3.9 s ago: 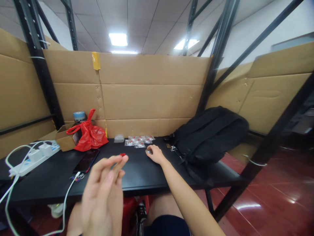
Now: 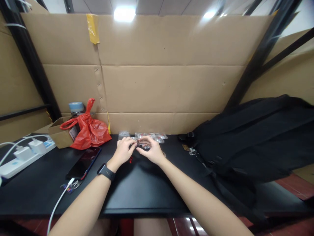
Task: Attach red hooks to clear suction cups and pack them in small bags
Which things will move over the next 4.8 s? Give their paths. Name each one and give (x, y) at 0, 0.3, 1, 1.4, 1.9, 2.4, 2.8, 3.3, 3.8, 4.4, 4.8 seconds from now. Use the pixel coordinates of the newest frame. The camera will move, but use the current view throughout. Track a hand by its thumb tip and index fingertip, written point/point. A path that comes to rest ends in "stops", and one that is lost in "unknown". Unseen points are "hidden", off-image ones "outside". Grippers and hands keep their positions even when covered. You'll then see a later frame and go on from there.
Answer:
clear suction cup: (139, 144) (139, 143) (138, 143) (139, 143) (141, 146) (141, 145) (142, 149) (147, 157) stops
clear suction cup: (160, 156) (160, 156) (160, 156) (160, 156) (160, 156) (160, 156) (160, 156) (160, 156) (159, 151) (141, 146) (142, 144)
small red hook: (136, 143) (136, 142) (136, 143) (137, 144) (139, 146) (140, 146) (142, 151) (148, 156) stops
small red hook: hidden hidden hidden hidden hidden hidden hidden (132, 159) (138, 150) (137, 145) (139, 143)
left hand: (136, 144)/(138, 146) (136, 145)/(137, 146) (136, 145)/(136, 145) (138, 147)/(138, 146) (138, 148)/(138, 147) (138, 147)/(139, 146) (141, 153)/(140, 148) (131, 160)/(129, 163) (137, 150)/(138, 152) (137, 145)/(138, 145) (138, 145)/(139, 146)
right hand: (138, 149)/(140, 141) (138, 149)/(140, 141) (138, 148)/(140, 144) (139, 145)/(140, 147) (140, 147)/(141, 149) (142, 148)/(142, 150) (144, 148)/(144, 150) (154, 153)/(154, 147) (159, 156)/(157, 149) (140, 152)/(141, 142) (140, 151)/(142, 141)

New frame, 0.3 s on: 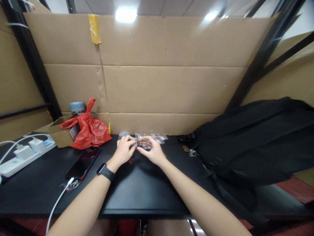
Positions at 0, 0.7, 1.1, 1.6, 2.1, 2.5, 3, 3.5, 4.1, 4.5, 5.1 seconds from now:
clear suction cup: (139, 143) (138, 144) (139, 144) (141, 146) (141, 145) (142, 150) (147, 157) stops
clear suction cup: (160, 156) (160, 156) (160, 156) (160, 156) (160, 156) (160, 156) (160, 156) (159, 152) (141, 146) stops
small red hook: (136, 142) (136, 144) (137, 144) (139, 147) (140, 146) (142, 152) (148, 156) stops
small red hook: hidden hidden hidden hidden hidden hidden (132, 159) (138, 150) (137, 145) stops
left hand: (136, 146)/(137, 147) (136, 145)/(136, 146) (138, 147)/(138, 146) (138, 148)/(138, 148) (138, 147)/(139, 146) (140, 153)/(140, 148) (130, 161)/(129, 163) (137, 151)/(138, 153) (137, 145)/(138, 146) stops
right hand: (138, 149)/(140, 141) (138, 148)/(140, 145) (139, 146)/(140, 147) (140, 148)/(141, 149) (142, 149)/(142, 151) (144, 148)/(144, 150) (154, 153)/(154, 147) (159, 156)/(157, 150) (140, 152)/(141, 142) (140, 151)/(142, 141) (140, 149)/(142, 145)

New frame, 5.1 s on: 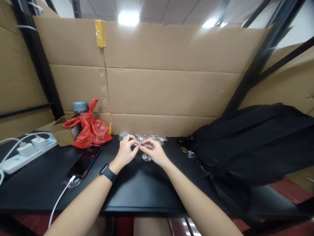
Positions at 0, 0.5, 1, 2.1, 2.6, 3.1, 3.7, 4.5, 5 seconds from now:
small clear plastic bag: (124, 134) (124, 134) (124, 134) (124, 134) (124, 134) (124, 134) (130, 140) (145, 155) (141, 155)
clear suction cup: (146, 157) (146, 157) (146, 157) (144, 151) (144, 149) (145, 148) (152, 144) (154, 153) (148, 154)
clear suction cup: (141, 146) (142, 144) (142, 148) (140, 147) (139, 145) (143, 147) (149, 143) (152, 152) (146, 154)
small red hook: (147, 157) (147, 157) hidden hidden hidden hidden (154, 145) (155, 156) hidden
small red hook: (139, 146) (140, 145) (141, 148) (137, 148) (136, 147) (139, 149) (147, 143) hidden hidden
left hand: (139, 146)/(140, 146) (141, 147)/(141, 148) (141, 146)/(141, 145) (139, 148)/(139, 149) (141, 148)/(140, 150) (125, 144)/(124, 143) (132, 142)/(134, 138) (145, 165)/(149, 161) (141, 164)/(147, 163)
right hand: (141, 149)/(142, 145) (144, 142)/(143, 149) (143, 147)/(144, 150) (141, 149)/(143, 150) (141, 152)/(141, 145) (142, 153)/(142, 144) (148, 147)/(148, 140) (153, 164)/(149, 149) (149, 160)/(145, 152)

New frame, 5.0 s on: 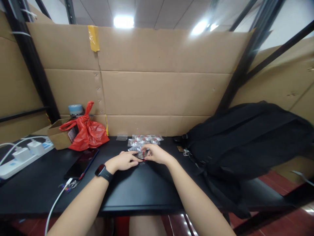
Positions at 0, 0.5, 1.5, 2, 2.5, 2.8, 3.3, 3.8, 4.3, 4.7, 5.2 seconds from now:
small clear plastic bag: (137, 155) (139, 155) (134, 152) (137, 150) (137, 150) (136, 152) (137, 150) (139, 143) (144, 146) stops
small red hook: (125, 157) (125, 157) (125, 157) (125, 157) (125, 157) (125, 157) (125, 157) (125, 157) (125, 157) (127, 157) (130, 151)
left hand: (137, 164)/(143, 162) (137, 164)/(142, 162) (126, 157)/(137, 149) (132, 152)/(131, 155) (131, 152)/(130, 156) (131, 154)/(133, 150) (131, 151)/(131, 154) (133, 147)/(134, 149) (125, 152)/(125, 155) (126, 157)/(125, 158) (129, 150)/(129, 152)
right hand: (145, 159)/(141, 152) (139, 153)/(139, 147) (140, 152)/(139, 153) (142, 151)/(144, 155) (143, 148)/(139, 148) (140, 157)/(134, 152) (139, 154)/(137, 146) (144, 146)/(144, 138) (160, 146)/(160, 141) (156, 159)/(154, 150) (155, 160)/(150, 150)

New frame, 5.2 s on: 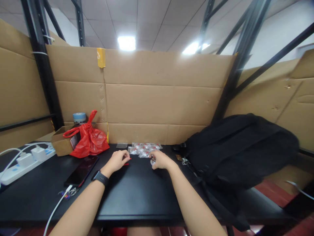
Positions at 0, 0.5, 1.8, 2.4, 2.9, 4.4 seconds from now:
clear suction cup: (153, 162) (154, 164) (137, 154) (141, 159) (144, 163) (144, 163)
small red hook: (130, 159) (129, 160) (134, 154) (140, 159) (145, 163) (145, 163)
small red hook: (127, 165) hidden hidden (127, 166) (131, 160) (132, 156)
left hand: (129, 158)/(129, 159) (131, 159)/(131, 161) (135, 154)/(135, 155) (127, 166)/(126, 166) (131, 160)/(131, 161) (131, 156)/(131, 157)
right hand: (154, 168)/(150, 159) (157, 169)/(151, 163) (136, 155)/(136, 158) (143, 159)/(143, 162) (151, 167)/(150, 160) (157, 169)/(154, 163)

